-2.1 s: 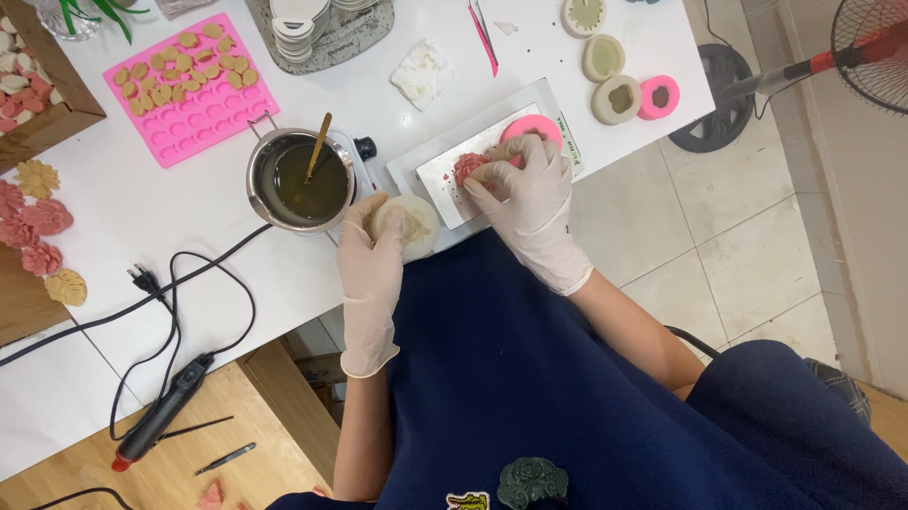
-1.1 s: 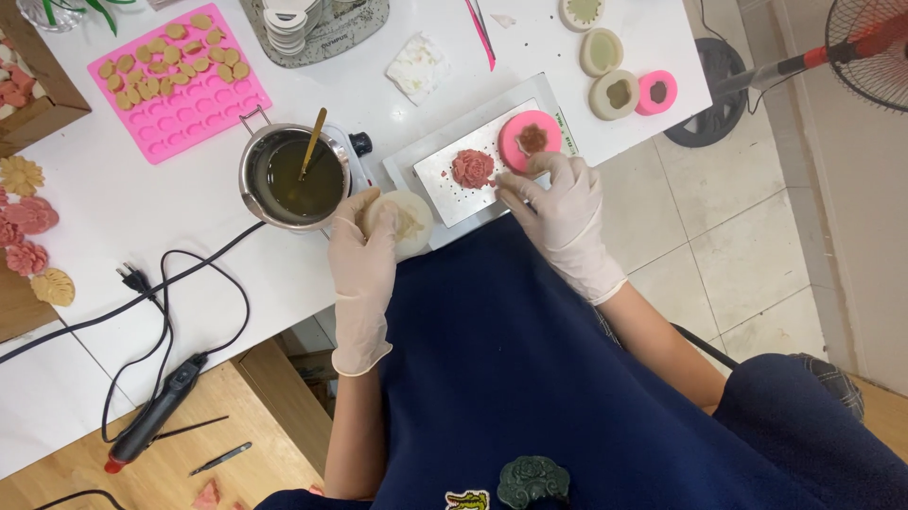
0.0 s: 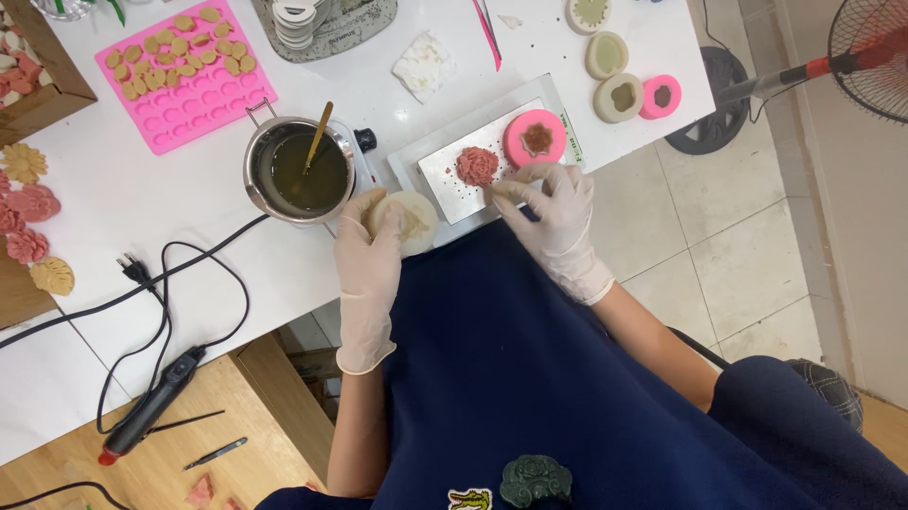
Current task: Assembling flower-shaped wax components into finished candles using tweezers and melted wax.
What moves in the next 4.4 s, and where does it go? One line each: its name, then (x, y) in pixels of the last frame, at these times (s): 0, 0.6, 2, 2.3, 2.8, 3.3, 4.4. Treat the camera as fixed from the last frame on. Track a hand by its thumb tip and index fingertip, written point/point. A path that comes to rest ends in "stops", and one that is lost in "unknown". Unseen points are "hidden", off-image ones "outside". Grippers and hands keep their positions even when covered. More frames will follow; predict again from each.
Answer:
round translucent white silicone mold: (404, 222) (397, 223) (399, 224) (404, 224) (409, 223) (412, 201) (398, 178)
left hand: (395, 207)/(382, 193) (385, 208)/(372, 192) (388, 209)/(376, 193) (394, 208)/(381, 194) (398, 208)/(385, 192) (386, 190)/(388, 173) (359, 154)/(378, 154)
right hand: (492, 202)/(495, 189) (491, 164)/(485, 146) (452, 226)/(450, 203) (474, 229)/(462, 215) (493, 175)/(488, 157) (470, 195)/(462, 168) (411, 196)/(405, 169)

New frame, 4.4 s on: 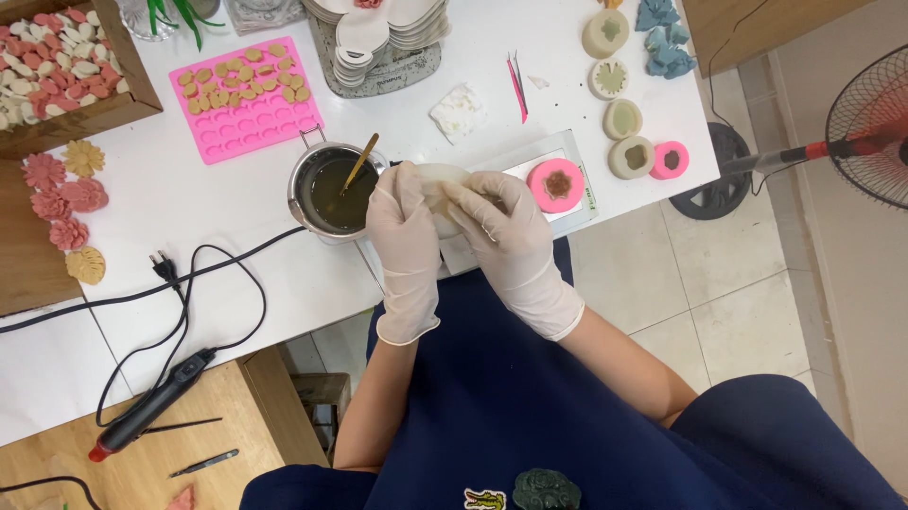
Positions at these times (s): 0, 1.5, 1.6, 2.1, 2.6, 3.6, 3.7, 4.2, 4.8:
left hand: (410, 170)/(423, 173) (417, 171)/(420, 162) (398, 171)/(401, 160) (402, 171)/(402, 161) (416, 172)/(411, 161) (417, 176)/(410, 164) (417, 177)/(410, 163) (420, 179)/(413, 165) (424, 182)/(417, 169)
right hand: (451, 211)/(451, 186) (527, 191)/(534, 181) (544, 187)/(554, 177) (516, 203)/(520, 191) (539, 184)/(531, 172) (517, 191)/(503, 173) (516, 195)/(499, 180) (521, 199)/(509, 184) (523, 211)/(514, 190)

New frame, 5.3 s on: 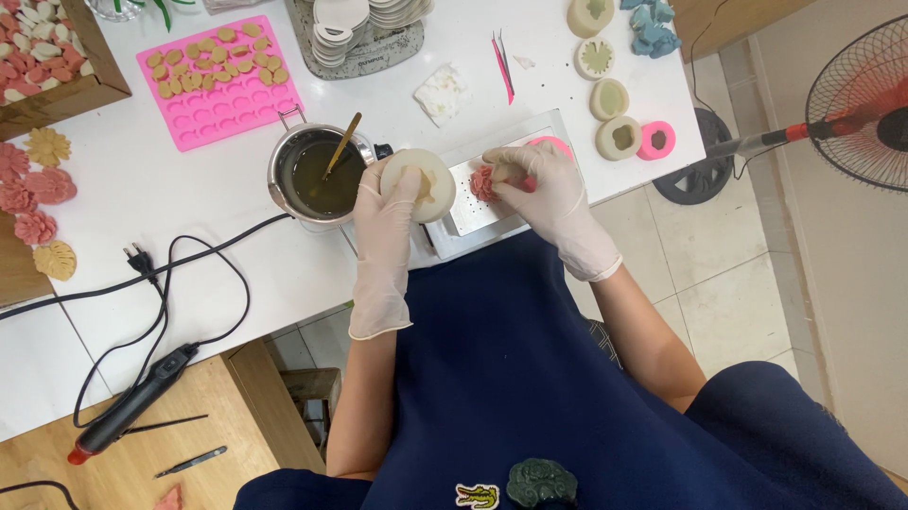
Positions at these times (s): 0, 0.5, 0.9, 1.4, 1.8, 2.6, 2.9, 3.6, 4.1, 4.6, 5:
round translucent white silicone mold: (418, 186) (419, 185) (417, 186) (414, 183) (420, 181) (428, 189) (442, 190) (402, 178) (401, 184) (410, 178) (455, 193)
left hand: (412, 171)/(405, 159) (413, 172)/(405, 159) (411, 173)/(403, 158) (396, 167)/(400, 148) (397, 170)/(410, 161) (406, 180)/(409, 189) (424, 175)/(429, 193) (372, 161)/(382, 164) (361, 159)/(382, 163) (368, 169)/(376, 141) (409, 184)/(428, 152)
right hand: (500, 184)/(490, 153) (501, 187)/(492, 154) (507, 166)/(490, 151) (497, 163)/(485, 144) (435, 199)/(434, 175) (438, 197)/(439, 181) (448, 197)/(456, 185) (500, 179)/(501, 166) (497, 185)/(496, 170) (488, 202)/(487, 132) (453, 235)/(472, 134)

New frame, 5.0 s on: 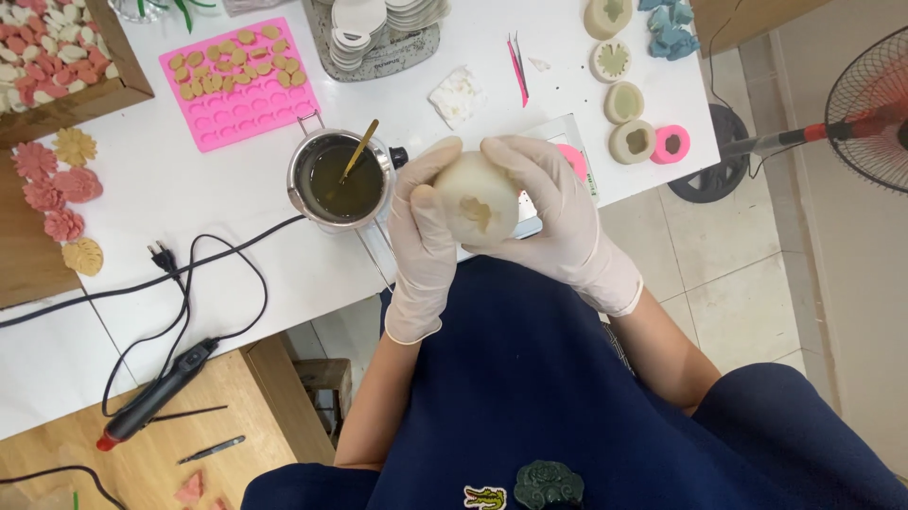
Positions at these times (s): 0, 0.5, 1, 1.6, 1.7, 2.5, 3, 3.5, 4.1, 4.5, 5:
round translucent white silicone mold: (475, 200) (492, 188) (501, 167) (665, 20) (655, 25) (560, 84) (564, 78) stops
left hand: (430, 192)/(448, 157) (452, 175)/(456, 136) (437, 166)/(462, 141) (439, 144)/(443, 119) (441, 157)/(440, 136) (506, 200)/(466, 165) (514, 193)/(477, 168) (489, 192)/(477, 176) (525, 186)/(512, 179) (530, 184)/(516, 174) (529, 188)/(492, 170)
right hand: (471, 240)/(495, 142) (478, 238)/(513, 133) (498, 208)/(518, 126) (641, 74)/outside (639, 68)/outside (566, 105)/(540, 67) (570, 79)/(545, 28) (545, 88)/(519, 44) (530, 174)/(514, 168) (528, 169)/(514, 164) (523, 164)/(508, 157)

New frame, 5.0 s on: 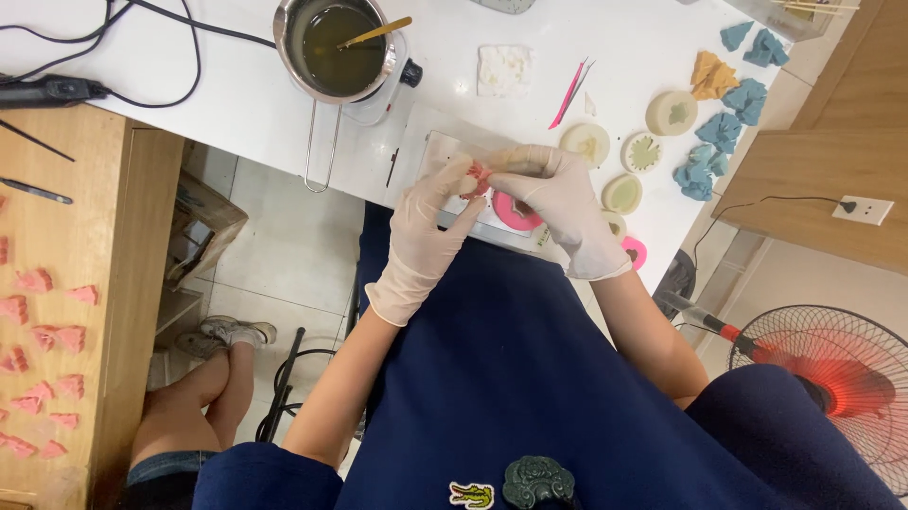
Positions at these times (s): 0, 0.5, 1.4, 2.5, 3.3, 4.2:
pink wax flower: (474, 178) (470, 179) (474, 176) (474, 173) (534, 118) (647, 153)
left hand: (482, 202)/(465, 160) (467, 201)/(462, 146) (487, 199)/(467, 144) (490, 195)/(471, 149) (561, 157)/(544, 96) (656, 191)/(682, 138)
right hand: (494, 179)/(489, 164) (494, 179)/(500, 163) (495, 182)/(492, 164) (497, 173)/(500, 159) (628, 171)/(638, 140) (710, 166)/(695, 138)

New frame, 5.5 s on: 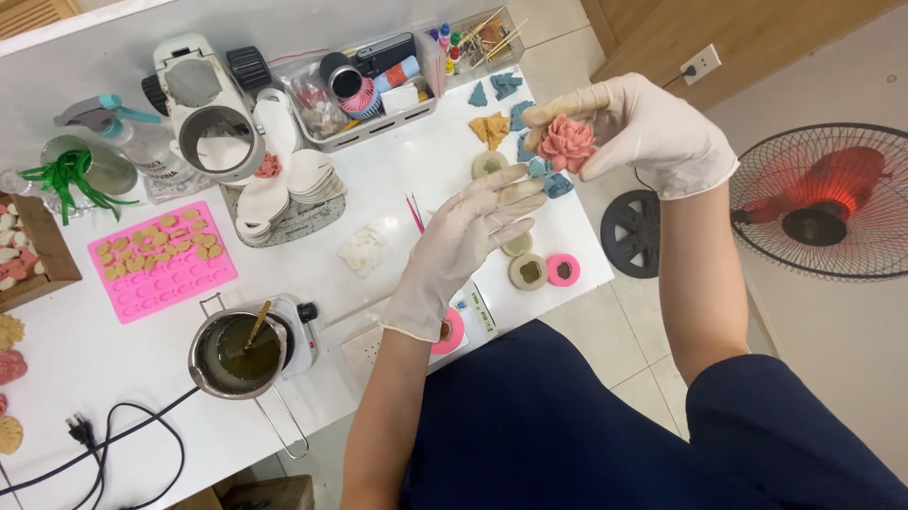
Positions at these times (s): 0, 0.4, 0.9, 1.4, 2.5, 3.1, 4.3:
pink wax flower: (566, 143) (545, 99) (522, 61) (489, 39) (472, 122) (423, 154) (427, 198)
tiny pink wax petal: hidden hidden hidden hidden hidden (453, 151) (449, 177)
left hand: (493, 195)/(521, 168) (473, 125)/(508, 101) (483, 70)/(492, 41) (456, 28)/(473, 13) (459, 132)/(462, 98) (412, 163)/(416, 134) (395, 197)/(414, 172)
right hand: (581, 180)/(535, 116) (544, 140)/(526, 72) (538, 122)/(538, 22) (535, 125)/(544, 28) (494, 149)/(509, 88) (460, 159)/(459, 136) (455, 183)/(455, 175)

